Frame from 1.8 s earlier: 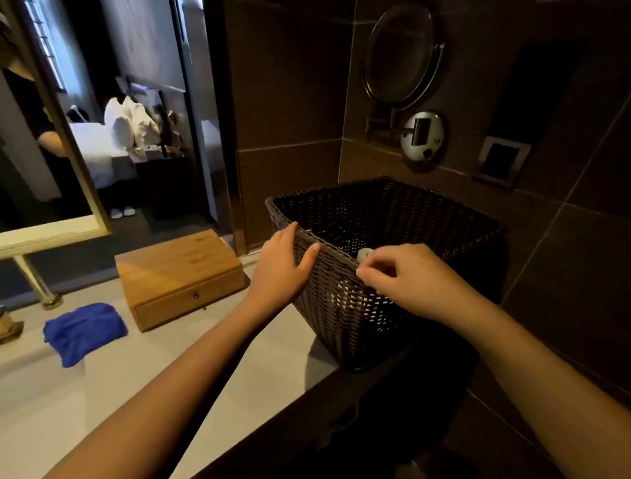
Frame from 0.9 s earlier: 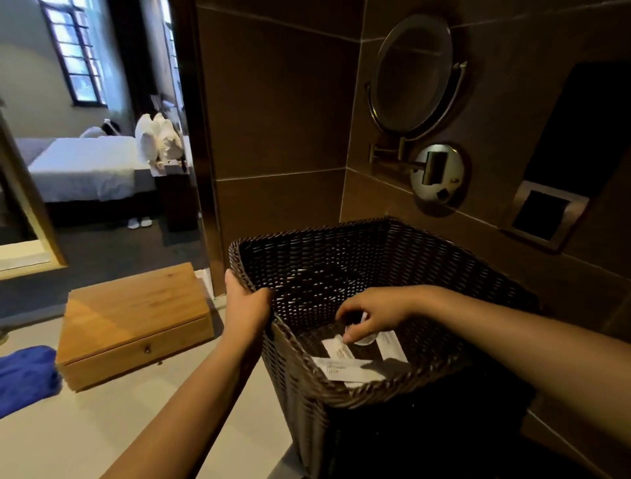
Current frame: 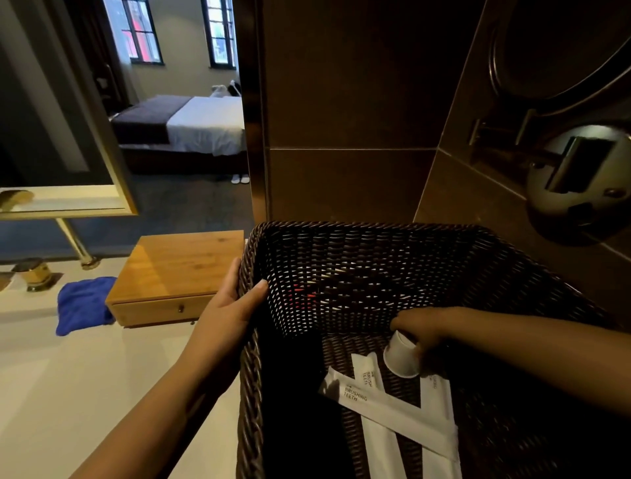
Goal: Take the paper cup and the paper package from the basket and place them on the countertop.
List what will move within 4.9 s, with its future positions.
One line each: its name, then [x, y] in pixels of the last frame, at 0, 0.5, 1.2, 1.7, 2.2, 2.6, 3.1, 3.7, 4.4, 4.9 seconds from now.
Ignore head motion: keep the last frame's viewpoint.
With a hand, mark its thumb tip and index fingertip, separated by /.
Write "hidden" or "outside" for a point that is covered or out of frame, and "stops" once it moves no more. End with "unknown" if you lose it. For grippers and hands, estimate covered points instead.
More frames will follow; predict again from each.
white paper cup: [402, 354] [403, 353] [324, 288] [293, 243] [287, 223] [291, 223] [287, 220] stops
white paper toothbrush packet: [391, 412] [391, 412] [391, 412] [391, 412] [389, 412] [393, 414] [407, 382] [462, 387] [451, 427] [439, 425]
white paper toothbrush packet: [381, 431] [381, 431] [381, 431] [381, 431] [381, 431] [381, 431] [387, 404] [438, 402] [438, 417] [430, 409]
white paper toothbrush packet: [439, 420] [439, 420] [439, 420] [439, 420] [439, 420] [439, 420] [431, 435] [432, 423] [435, 437] [429, 426]
left hand: [266, 279]/[253, 245] [268, 277]/[259, 244] [325, 308]/[330, 248] [311, 239]/[298, 221] [298, 215]/[297, 206] [299, 215]/[295, 203] [293, 209]/[295, 204] [290, 208]/[294, 203] stops
right hand: [414, 357]/[392, 329] [412, 354]/[389, 327] [325, 272]/[328, 251] [349, 265]/[355, 289] [365, 398]/[377, 390] [362, 403]/[372, 382] [372, 360]/[370, 348] [420, 348]/[427, 345] [420, 376]/[457, 373] [409, 386]/[416, 377]

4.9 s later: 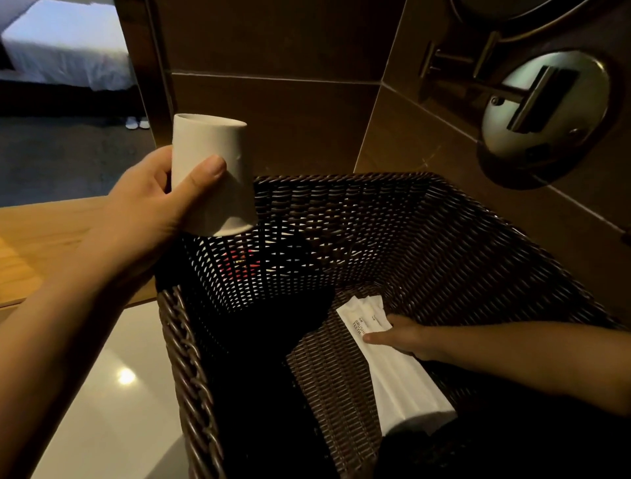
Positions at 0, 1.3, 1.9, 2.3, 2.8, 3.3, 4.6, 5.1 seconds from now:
white paper cup: [213, 175] [185, 192] outside outside outside [45, 264] [238, 249] [242, 251]
white paper toothbrush packet: [392, 367] [386, 256] hidden hidden outside [64, 389] [127, 393] [127, 380]
white paper toothbrush packet: [397, 368] [410, 270] hidden hidden outside [26, 395] [113, 385] [112, 371]
white paper toothbrush packet: [388, 375] [359, 262] hidden outside outside [50, 394] [120, 394] [120, 380]
left hand: [214, 159]/[220, 153] [189, 146]/[205, 177] outside outside outside [40, 251]/[41, 231] [232, 257]/[239, 228] [237, 258]/[244, 231]
right hand: [364, 339]/[368, 327] [313, 161]/[305, 142] outside outside outside/[9, 244] [101, 341]/[127, 324] [142, 351]/[167, 351] [138, 347]/[168, 339]

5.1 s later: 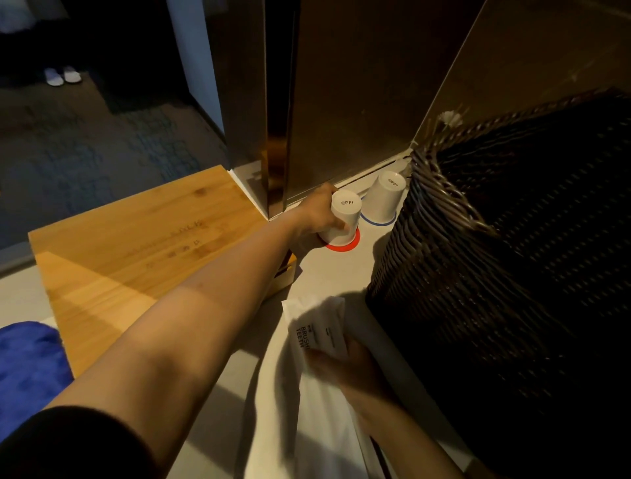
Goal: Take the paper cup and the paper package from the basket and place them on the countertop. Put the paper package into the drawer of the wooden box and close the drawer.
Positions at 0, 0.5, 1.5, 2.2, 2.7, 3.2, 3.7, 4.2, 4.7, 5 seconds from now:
white paper toothbrush packet: [320, 390] [320, 393] [253, 428] outside outside outside outside [138, 478] [210, 419] [236, 404]
white paper toothbrush packet: [327, 390] [327, 392] [269, 408] outside outside [95, 461] [129, 453] outside outside outside
white paper toothbrush packet: [323, 394] [323, 397] [276, 410] outside outside [113, 456] [149, 448] [87, 468] outside outside
wooden drawer with small knob: [214, 359] [214, 359] [214, 359] [209, 340] [235, 397] [261, 429] outside stops
left hand: [348, 228]/[340, 194] [349, 229]/[341, 194] [277, 414]/[262, 379] outside/[46, 477] outside [92, 473]/[76, 433] [122, 469]/[113, 426] outside/[76, 452] outside outside
right hand: [304, 352]/[315, 332] [305, 356]/[313, 339] [236, 339]/[253, 318] [214, 332]/[207, 343] [249, 392]/[243, 401] [281, 430]/[274, 451] [245, 448]/[253, 450] [178, 417]/[181, 410] [241, 365]/[235, 371] [256, 365]/[254, 372]

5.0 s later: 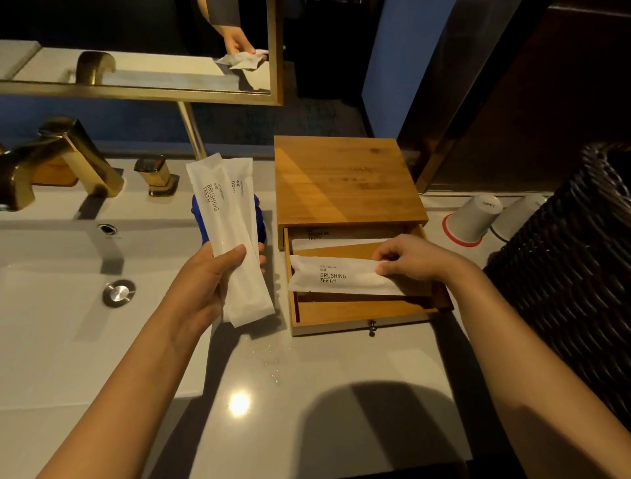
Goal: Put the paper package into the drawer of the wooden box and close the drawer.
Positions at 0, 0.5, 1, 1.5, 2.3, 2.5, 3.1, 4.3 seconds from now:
white paper toothbrush packet: [359, 277] [358, 303] stops
white paper toothbrush packet: [230, 241] [244, 241] [255, 247] [282, 244] [313, 202] [342, 213] [354, 257] [344, 249]
white paper toothbrush packet: [246, 237] [257, 238] [268, 243] [298, 244] [276, 246] [239, 237] [238, 240] [296, 247]
left hand: [246, 244]/[239, 228] [258, 245]/[250, 231] [267, 250]/[261, 238] [299, 250]/[292, 233] [276, 245]/[278, 233] [241, 241]/[242, 228] [242, 244]/[238, 229] [292, 248]/[298, 235]
right hand: [373, 269]/[369, 274] [374, 294]/[370, 298] [373, 296]/[369, 292] [312, 235]/[314, 238] [322, 208]/[321, 206] [355, 211]/[349, 209] [354, 250]/[348, 253] [344, 251]/[336, 250]

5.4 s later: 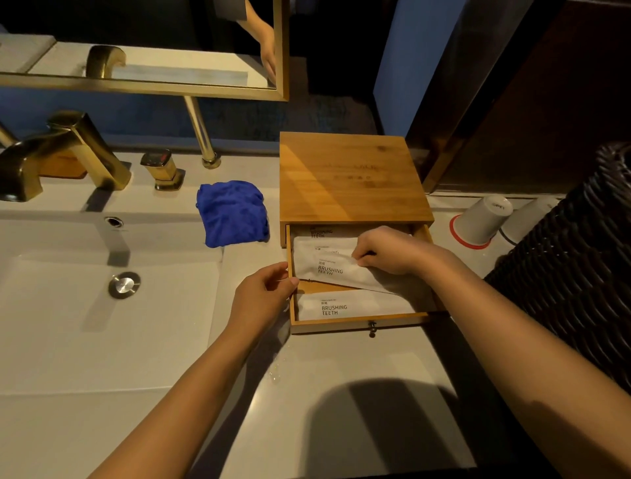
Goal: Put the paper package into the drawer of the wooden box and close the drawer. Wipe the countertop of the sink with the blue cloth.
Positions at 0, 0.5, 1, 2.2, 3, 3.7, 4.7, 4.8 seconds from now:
wooden drawer with small knob: [368, 291] [368, 291] [368, 291] [366, 287] [358, 234] stops
blue cloth: [233, 211] [233, 211] [233, 211] [233, 211] [233, 211] [233, 211] [213, 217] [210, 221]
left hand: [294, 275]/[288, 260] [295, 275]/[288, 260] [294, 275]/[287, 261] [314, 210]/[314, 181] [313, 211]/[313, 181] [203, 306]/[181, 267] [167, 363]/[156, 344] [167, 363]/[155, 345]
right hand: [359, 262]/[367, 267] [360, 256]/[354, 265] [355, 259]/[346, 259] [371, 313]/[358, 322] [355, 234]/[346, 244] [296, 249]/[301, 257] [223, 225]/[224, 214] [220, 224]/[221, 212]

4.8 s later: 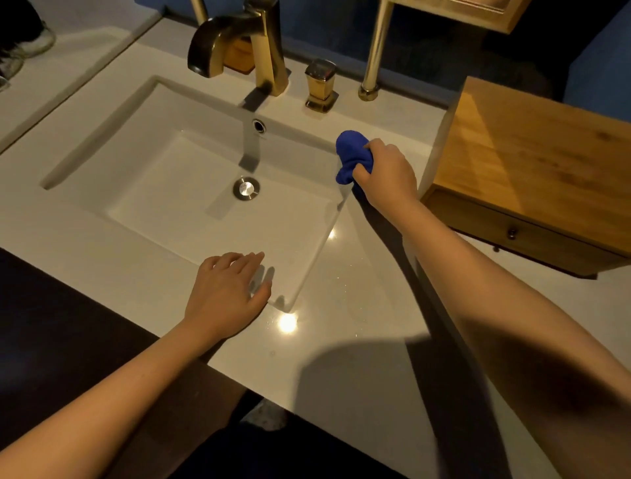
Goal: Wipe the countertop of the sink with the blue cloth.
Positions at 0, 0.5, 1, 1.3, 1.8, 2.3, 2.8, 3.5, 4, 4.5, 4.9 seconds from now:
blue cloth: [354, 156] [408, 252] [410, 341] [402, 331] [349, 271] [328, 224] [349, 269] [354, 238] [264, 327] [225, 293] [253, 262]
left hand: [269, 275]/[260, 254] [265, 283]/[262, 268] [252, 302]/[255, 261] [247, 303]/[236, 254] [247, 302]/[232, 254] [247, 301]/[234, 254] [218, 290]/[205, 245] [191, 286]/[169, 249] [184, 286]/[169, 248] [169, 286]/[163, 248] [170, 287]/[163, 248]
right hand: [359, 162]/[364, 151] [417, 256]/[425, 249] [417, 347]/[432, 340] [376, 339]/[410, 303] [323, 286]/[344, 251] [335, 215]/[333, 195] [330, 284]/[336, 250] [341, 252]/[347, 223] [242, 326]/[277, 298] [210, 283]/[233, 267] [254, 243]/[275, 239]

